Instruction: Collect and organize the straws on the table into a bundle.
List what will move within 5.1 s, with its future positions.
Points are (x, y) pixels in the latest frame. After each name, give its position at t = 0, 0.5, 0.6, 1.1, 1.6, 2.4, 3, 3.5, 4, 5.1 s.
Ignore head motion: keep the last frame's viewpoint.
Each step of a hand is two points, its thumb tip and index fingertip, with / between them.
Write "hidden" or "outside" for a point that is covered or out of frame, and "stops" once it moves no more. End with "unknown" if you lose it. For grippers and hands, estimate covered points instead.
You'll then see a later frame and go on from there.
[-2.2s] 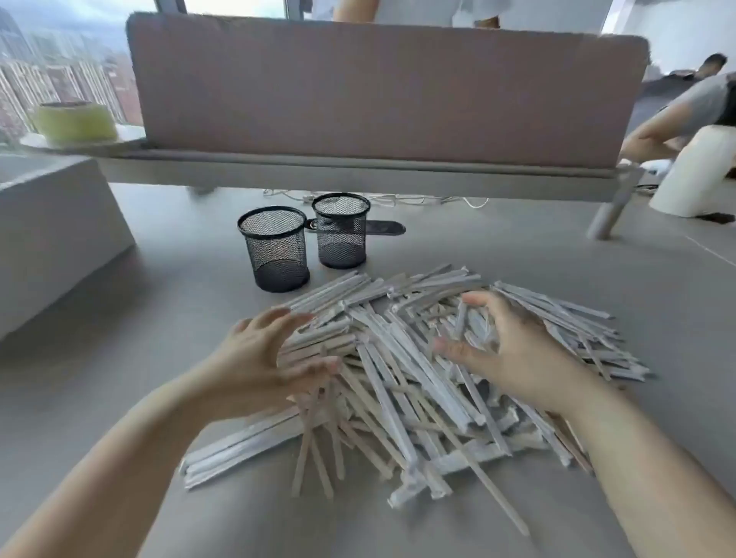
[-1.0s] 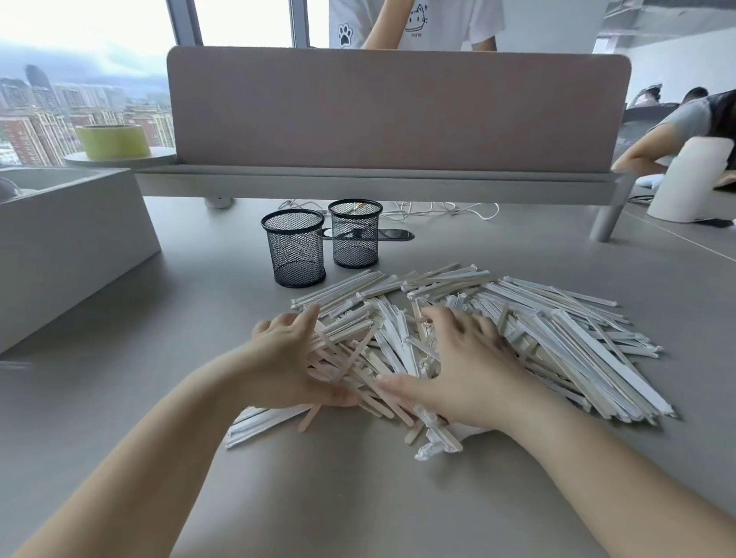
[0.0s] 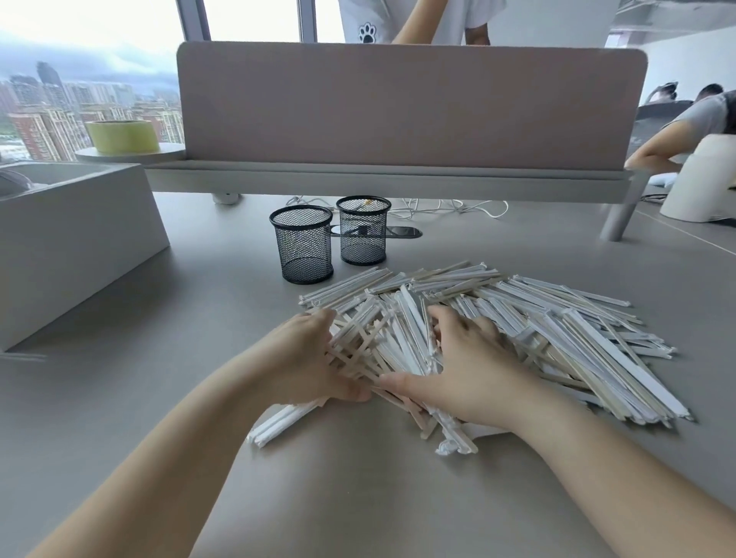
bundle of wrapped straws and wooden sticks: (385, 351) (378, 348) (379, 347) (386, 346) (390, 336) (388, 289) (374, 308) (363, 314) (285, 276) (359, 264)
left hand: (371, 392)/(340, 319) (358, 382)/(341, 326) (360, 383)/(343, 329) (350, 365)/(341, 323) (345, 343)/(341, 346) (400, 269)/(405, 305) (395, 264)/(422, 297) (368, 261)/(390, 283) (276, 229)/(286, 247) (401, 281)/(393, 275)
right hand: (378, 374)/(422, 304) (365, 384)/(405, 304) (370, 382)/(407, 308) (394, 373)/(418, 320) (404, 358)/(416, 307) (406, 306)/(395, 252) (380, 315)/(386, 276) (384, 304)/(361, 284) (370, 401)/(377, 344) (392, 261)/(376, 256)

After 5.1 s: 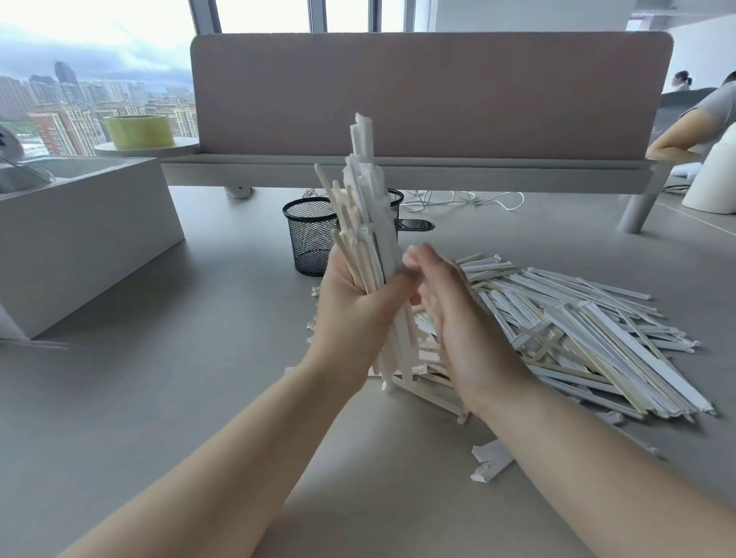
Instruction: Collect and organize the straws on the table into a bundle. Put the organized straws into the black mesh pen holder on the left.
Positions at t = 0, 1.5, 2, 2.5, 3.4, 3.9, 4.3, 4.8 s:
black mesh pen holder: (312, 236) (312, 236) (312, 236) (312, 236) (322, 239) (372, 249) (381, 249) (346, 262)
bundle of wrapped straws and wooden sticks: (374, 253) (427, 311) (431, 314) (426, 301) (401, 270) (442, 214) (423, 227) (375, 231)
left hand: (416, 271)/(408, 265) (464, 339)/(475, 313) (465, 334)/(461, 321) (457, 345)/(460, 299) (335, 236)/(315, 223) (395, 287)/(358, 234) (409, 294)/(377, 225) (380, 271)/(338, 211)
right hand: (408, 250)/(391, 246) (394, 269)/(393, 232) (404, 249)/(402, 252) (369, 301)/(389, 266) (383, 221)/(393, 240) (467, 154)/(466, 178) (398, 195)/(396, 203) (406, 193)/(405, 210)

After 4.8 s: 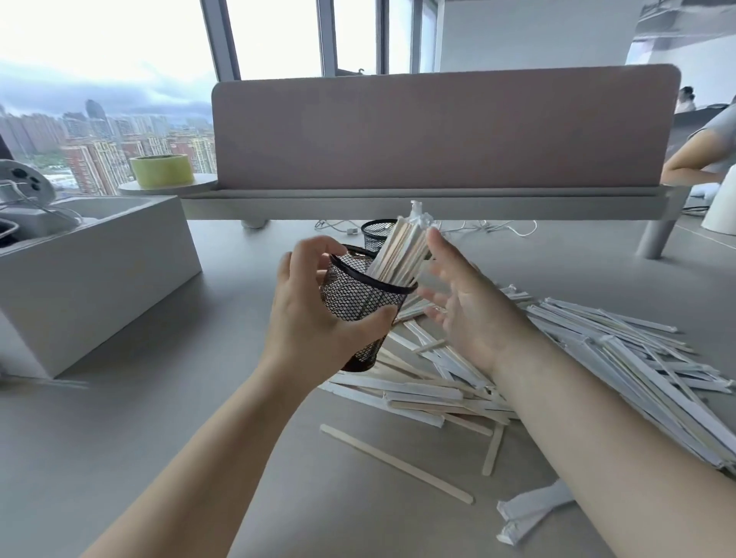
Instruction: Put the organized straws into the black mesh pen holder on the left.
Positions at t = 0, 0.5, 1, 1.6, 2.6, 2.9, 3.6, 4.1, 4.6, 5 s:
black mesh pen holder: (361, 308) (314, 307) (321, 309) (354, 344) (380, 357) (382, 357) (384, 356) (371, 352) (369, 355) (354, 358)
bundle of wrapped straws and wooden sticks: (389, 270) (341, 271) (348, 269) (382, 305) (403, 319) (404, 323) (405, 317) (390, 315) (369, 317) (354, 314)
bundle of wrapped straws and wooden sticks: (420, 382) (399, 389) (421, 367) (440, 371) (457, 377) (458, 375) (460, 370) (460, 372) (479, 303) (522, 251)
left hand: (395, 313)/(353, 256) (348, 295)/(299, 250) (352, 297)/(302, 250) (389, 335)/(332, 285) (404, 358)/(348, 311) (407, 367)/(350, 315) (408, 366)/(352, 315) (395, 359)/(346, 298) (405, 356)/(342, 269) (450, 327)/(415, 298)
right hand: (420, 237)/(418, 247) (357, 474)/(365, 350) (403, 381)/(437, 321) (410, 388)/(428, 336) (431, 390)/(446, 347) (433, 383)/(448, 352) (441, 374)/(447, 327) (443, 369)/(453, 333) (459, 291)/(465, 289) (489, 229)/(495, 242)

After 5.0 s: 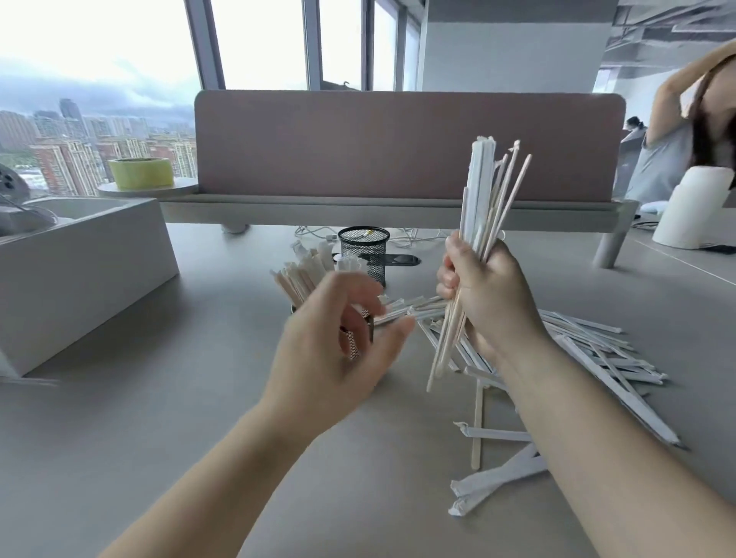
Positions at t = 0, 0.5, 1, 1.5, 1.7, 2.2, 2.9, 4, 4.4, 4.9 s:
black mesh pen holder: (348, 336) (348, 336) (348, 336) (348, 336) (348, 336) (348, 336) (348, 336) (340, 350) stops
bundle of wrapped straws and wooden sticks: (316, 282) (316, 282) (316, 282) (316, 282) (316, 282) (316, 282) (316, 282) (318, 298) (321, 282) (342, 302)
bundle of wrapped straws and wooden sticks: (474, 253) (415, 291) (410, 313) (409, 304) (399, 316) (399, 323) (406, 327) (364, 288) (359, 285) (352, 285)
left hand: (408, 318)/(379, 294) (428, 315)/(392, 256) (424, 323)/(390, 256) (420, 307)/(381, 223) (420, 308)/(384, 230) (418, 299)/(396, 234) (335, 276)/(282, 234) (377, 338)/(340, 287) (384, 342)/(343, 290) (402, 358)/(354, 279)
right hand: (450, 234)/(455, 246) (375, 294)/(398, 282) (376, 324)/(376, 321) (372, 290)/(371, 295) (360, 320)/(368, 322) (362, 322)/(362, 329) (383, 280)/(387, 312) (341, 251)/(335, 270) (306, 286)/(357, 208) (326, 266)/(323, 249)

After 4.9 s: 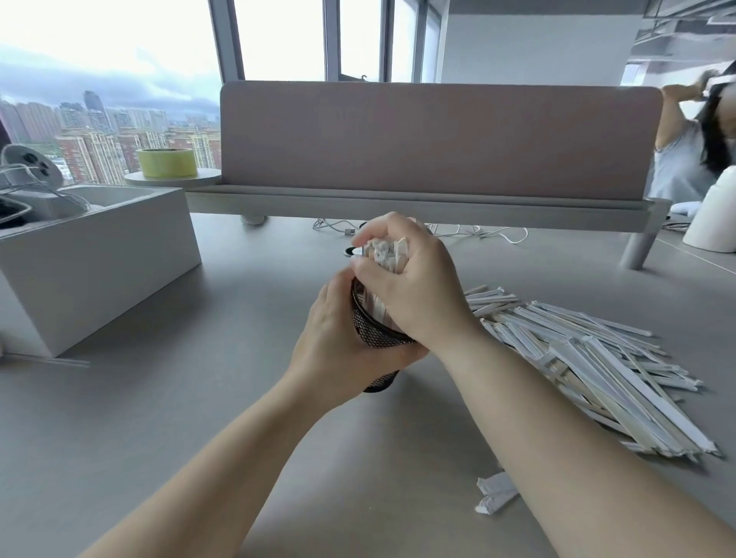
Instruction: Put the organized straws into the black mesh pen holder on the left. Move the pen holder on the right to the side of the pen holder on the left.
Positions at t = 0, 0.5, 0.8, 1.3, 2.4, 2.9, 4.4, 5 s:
black mesh pen holder: (377, 336) (384, 336) (358, 321) (306, 282) (337, 265) stops
black mesh pen holder: (386, 238) (386, 238) (386, 238) (386, 238) (403, 260) (329, 283) (383, 303) (380, 304)
bundle of wrapped straws and wooden sticks: (382, 293) (392, 292) (366, 279) (309, 243) (338, 236) stops
bundle of wrapped straws and wooden sticks: (390, 276) (402, 282) (385, 276) (322, 241) (349, 234) stops
bunch of white wrapped straws: (592, 369) (592, 369) (592, 369) (592, 369) (592, 369) (592, 369) (567, 363) (592, 364)
left hand: (430, 353)/(381, 272) (427, 337)/(378, 275) (397, 312)/(348, 263) (336, 267)/(299, 252) (398, 288)/(345, 240) (363, 293)/(320, 261) (422, 306)/(351, 264) (522, 325)/(467, 300)
right hand: (355, 258)/(352, 241) (369, 252)/(382, 214) (427, 205)/(426, 199) (377, 279)/(391, 241) (413, 252)/(426, 244) (387, 307)/(395, 288) (522, 319)/(523, 305) (568, 318)/(587, 305)

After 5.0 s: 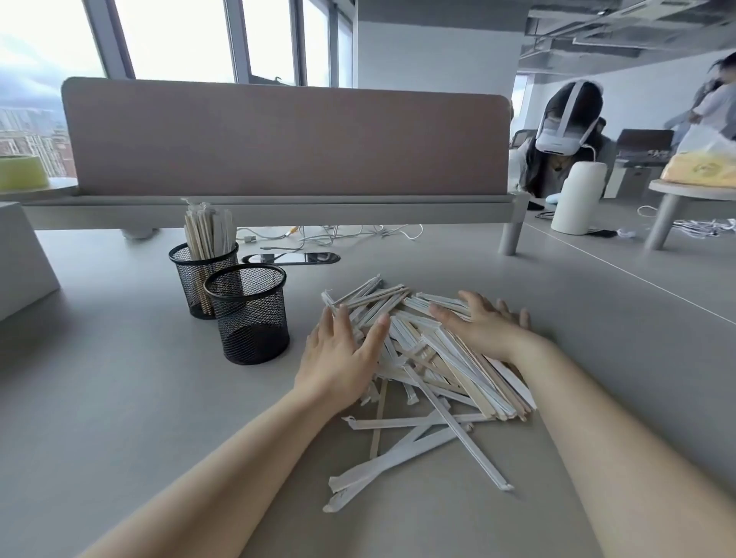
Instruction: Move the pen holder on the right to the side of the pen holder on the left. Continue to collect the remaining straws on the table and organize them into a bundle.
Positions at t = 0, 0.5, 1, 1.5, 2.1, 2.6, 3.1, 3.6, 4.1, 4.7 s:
bunch of white wrapped straws: (437, 347) (428, 346) (401, 348) (384, 351) (383, 347) (383, 347) (383, 346) (382, 340) (383, 336) (387, 352)
few flat white straw wrappers: (398, 457) (398, 457) (398, 457) (398, 457) (422, 517) (397, 526) (402, 458) (363, 394) (341, 361) (359, 339)
left hand: (386, 319)/(345, 300) (380, 317)/(338, 311) (369, 302)/(362, 304) (344, 285)/(368, 333) (439, 456)/(377, 371) (438, 514)/(389, 401) (379, 455)/(375, 423) (341, 393)/(346, 377) (309, 377)/(300, 383) (337, 322)/(334, 348)
right hand: (431, 306)/(458, 292) (415, 340)/(454, 307) (380, 354)/(416, 315) (329, 381)/(378, 317) (354, 357)/(380, 317) (351, 359)/(380, 315) (351, 360)/(379, 314) (366, 356)/(382, 309) (366, 351)/(396, 321) (357, 336)/(374, 338)

